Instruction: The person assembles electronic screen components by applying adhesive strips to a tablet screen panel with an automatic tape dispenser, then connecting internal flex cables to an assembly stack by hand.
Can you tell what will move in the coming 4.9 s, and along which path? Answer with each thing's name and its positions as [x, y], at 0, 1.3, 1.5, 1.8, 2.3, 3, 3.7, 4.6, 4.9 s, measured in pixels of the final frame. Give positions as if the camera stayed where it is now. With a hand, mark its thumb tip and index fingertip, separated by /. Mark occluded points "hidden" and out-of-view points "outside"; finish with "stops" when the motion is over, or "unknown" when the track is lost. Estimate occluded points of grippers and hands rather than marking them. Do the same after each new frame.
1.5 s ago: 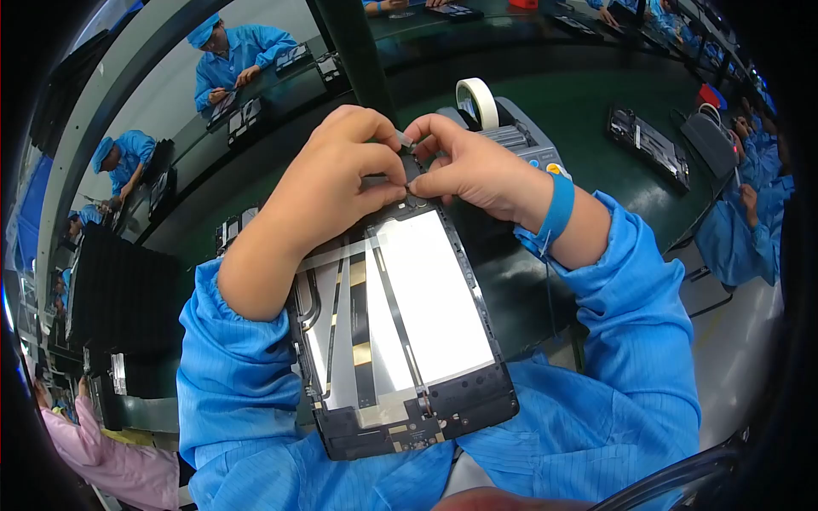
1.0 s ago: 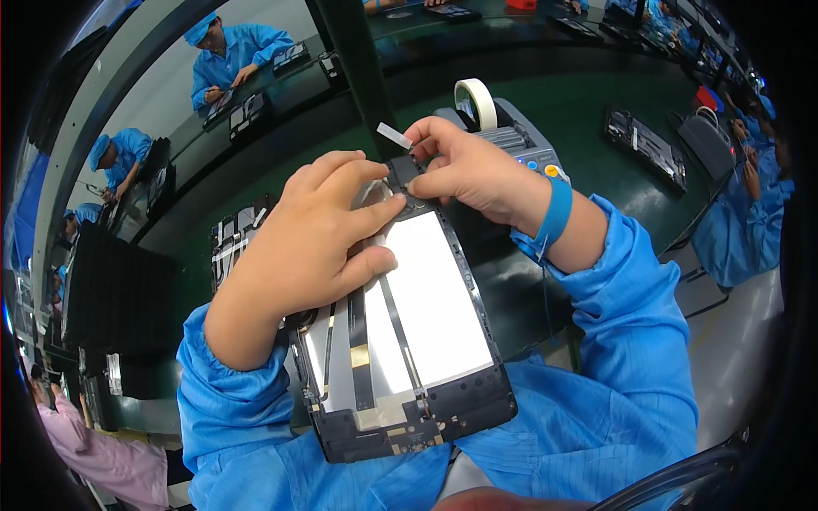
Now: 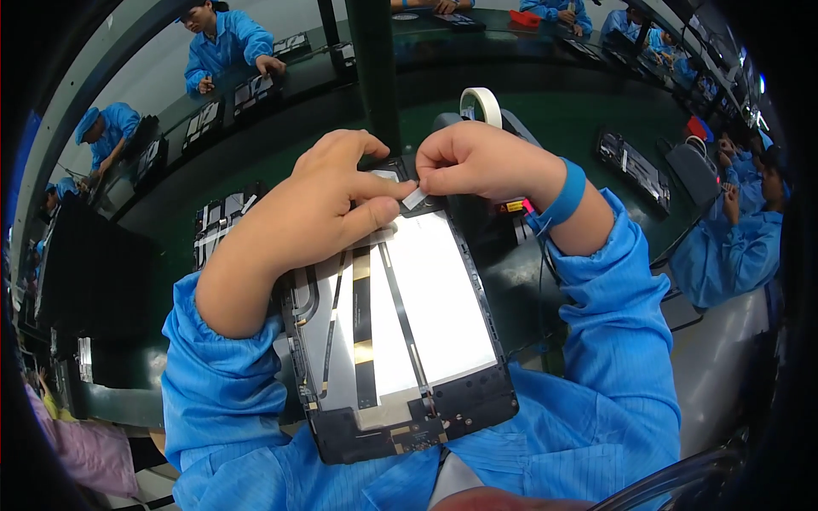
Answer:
tablet screen panel: [394, 317] [394, 317] [384, 306] [287, 298] [221, 260] [227, 253] [214, 262] stops
short white tape strip: [414, 198] [410, 196] [407, 195] [309, 117] [241, 190] [248, 188] [236, 196] stops
short white tape strip: hidden hidden hidden hidden [498, 247] [498, 247] [513, 219] hidden hidden
short white tape strip: hidden hidden hidden hidden [507, 247] [507, 247] [522, 219] [411, 298] [360, 277]
left hand: [386, 209]/[398, 192] [255, 327]/[253, 252] [271, 379]/[275, 276] [198, 361]/[168, 265] [178, 288]/[175, 250] [191, 277]/[181, 246] [222, 316]/[221, 290] [337, 378]/[333, 368] [290, 324]/[282, 296]
right hand: [423, 190]/[432, 193] [487, 319]/[483, 239] [496, 379]/[473, 260] [420, 438]/[401, 233] [453, 412]/[421, 332] [496, 358]/[471, 319] [516, 222]/[505, 238] [386, 375]/[378, 306] [367, 316]/[369, 300]

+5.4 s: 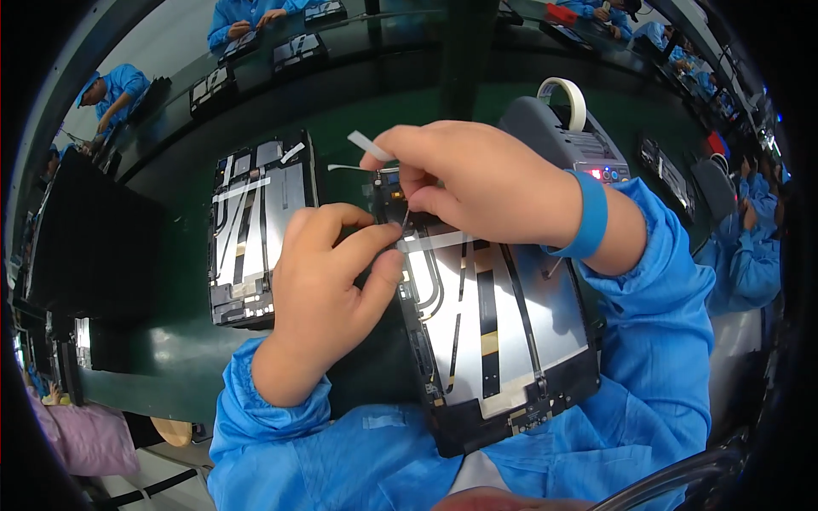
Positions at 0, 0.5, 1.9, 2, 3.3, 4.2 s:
short white tape strip: [345, 167] [385, 163] [419, 197] [419, 198] [409, 188] [409, 188]
short white tape strip: [368, 146] [390, 131] [413, 166] [413, 167] [424, 184] hidden
left hand: [389, 255]/[391, 232] [389, 256]/[392, 220] [393, 252]/[399, 223] [393, 252]/[400, 223] [381, 253]/[396, 218] [516, 327]/[520, 315]
right hand: [419, 197]/[375, 163] [424, 196]/[402, 158] [417, 192]/[430, 190] [417, 192]/[432, 190] [469, 219]/[436, 206] [553, 327]/[554, 301]

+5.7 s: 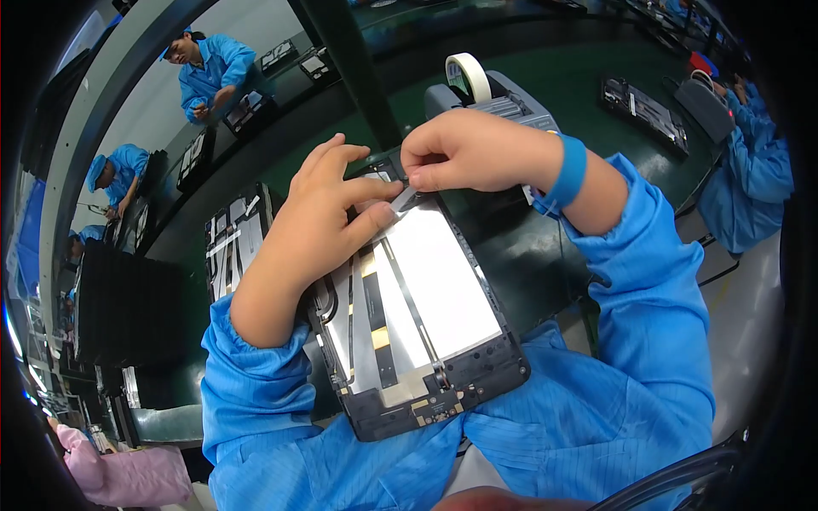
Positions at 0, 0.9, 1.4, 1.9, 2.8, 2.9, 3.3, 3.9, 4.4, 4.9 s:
tablet screen panel: [403, 301] [403, 301] [403, 301] [388, 302] [236, 260] [232, 261] [234, 263] stops
short white tape strip: hidden hidden hidden [294, 230] [197, 219] [196, 218] [196, 220] [201, 219] stops
short white tape strip: [404, 199] [409, 193] [417, 179] [408, 188] [236, 200] stops
short white tape strip: hidden hidden hidden [530, 191] [530, 191] [530, 191] [530, 191] [530, 191] [533, 183] [482, 262]
left hand: [382, 212]/[387, 194] [397, 189]/[388, 190] [398, 188]/[379, 152] [274, 346]/[307, 268] [201, 276]/[199, 247] [199, 278]/[198, 247] [200, 278]/[197, 250] [204, 280]/[196, 252] [186, 275]/[173, 249] [354, 366]/[338, 316]
right hand: [414, 180]/[421, 175] [409, 180]/[427, 181] [417, 163]/[423, 147] [492, 347]/[478, 234] [444, 397]/[419, 318] [445, 398]/[421, 325] [447, 400]/[424, 335] [475, 357]/[458, 314] [540, 179]/[532, 196] [482, 284]/[483, 282]

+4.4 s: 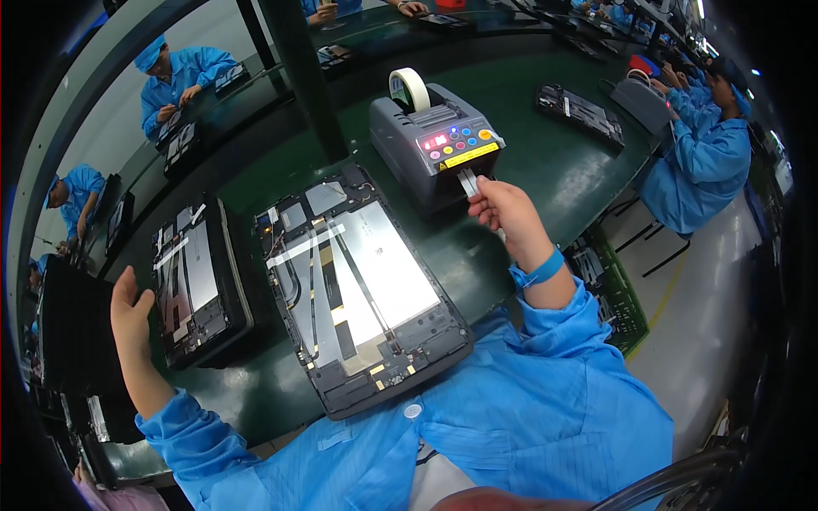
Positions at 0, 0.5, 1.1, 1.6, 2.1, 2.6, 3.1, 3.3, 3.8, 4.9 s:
short white tape strip: [465, 184] hidden hidden [242, 217] [254, 216] [276, 210] [277, 213] [278, 215] [296, 219] [276, 216]
short white tape strip: [473, 181] [430, 244] [370, 300] [254, 197] [249, 193] [273, 187] [271, 236] [268, 190] [287, 194] [292, 208]
left hand: [145, 292]/[133, 266] [320, 353]/[300, 303] [352, 334]/[343, 316] [281, 273]/[267, 252] [290, 283]/[281, 257] [284, 276]/[281, 241] [302, 275]/[286, 244] [303, 276]/[287, 244] [301, 275]/[287, 245] [297, 279]/[286, 243]
right hand: [479, 177]/[473, 194] [432, 266]/[433, 267] [374, 320]/[367, 296] [297, 236]/[267, 212] [291, 225]/[275, 209] [299, 227]/[297, 204] [296, 236]/[291, 230] [296, 228]/[288, 209] [292, 213]/[306, 211] [327, 230]/[298, 223]

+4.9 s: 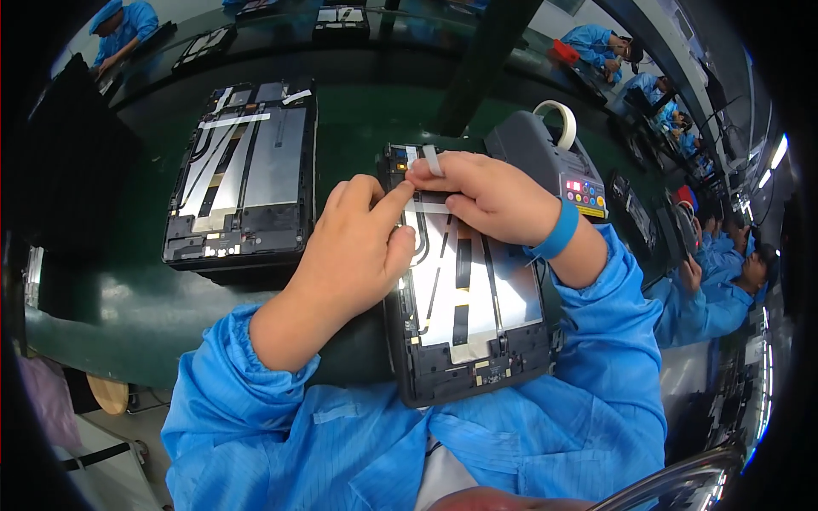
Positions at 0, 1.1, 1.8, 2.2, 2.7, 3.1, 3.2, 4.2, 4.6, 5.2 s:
short white tape strip: [412, 158] [412, 158] hidden hidden hidden hidden hidden hidden hidden [481, 175]
short white tape strip: [432, 160] [542, 154] [499, 175] [506, 171] [494, 192] [496, 191] [497, 192] [491, 192] [492, 189] [542, 196]
left hand: [401, 235]/[402, 190] [496, 211]/[513, 174] [471, 223]/[485, 186] [473, 214]/[482, 182] [468, 195]/[478, 180] [468, 182]/[472, 177] [468, 180]/[470, 175] [472, 186]/[470, 175] [472, 188]/[471, 178] [430, 349]/[373, 240]
right hand: [451, 201]/[422, 176] [549, 169]/[545, 169] [524, 204]/[508, 184] [509, 179]/[512, 173] [494, 186]/[495, 190] [492, 183]/[492, 189] [492, 180]/[491, 186] [489, 184]/[494, 182] [488, 182]/[498, 159] [567, 337]/[538, 261]

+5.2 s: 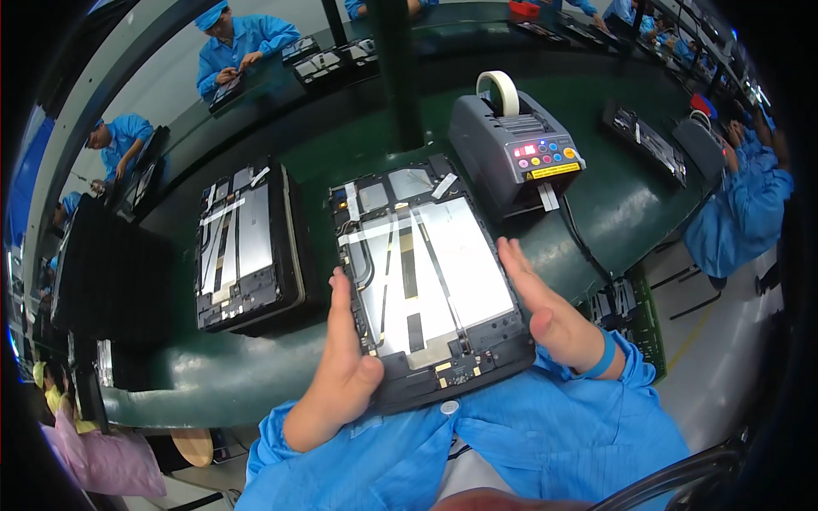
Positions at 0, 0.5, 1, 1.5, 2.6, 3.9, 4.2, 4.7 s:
tablet screen panel: [424, 277] [217, 232] [217, 242] [202, 253] [226, 227] [229, 214] stops
short white tape strip: [351, 202] [144, 194] [172, 210] [171, 216] [200, 183] stops
short white tape strip: [444, 187] [209, 146] [223, 181] [213, 192] [251, 160] [251, 152] stops
pair of white tape strips: [548, 197] hidden hidden hidden [540, 196] [478, 293] [461, 325] [449, 354]
left hand: [376, 357]/[335, 273] [130, 267]/[174, 206] unknown
right hand: [535, 320]/[506, 243] [284, 296]/[258, 160] [256, 287]/[253, 196] [295, 261]/[286, 174] [543, 202]/[535, 213] [468, 331]/[468, 328] [461, 342]/[461, 340] [457, 360]/[461, 352]

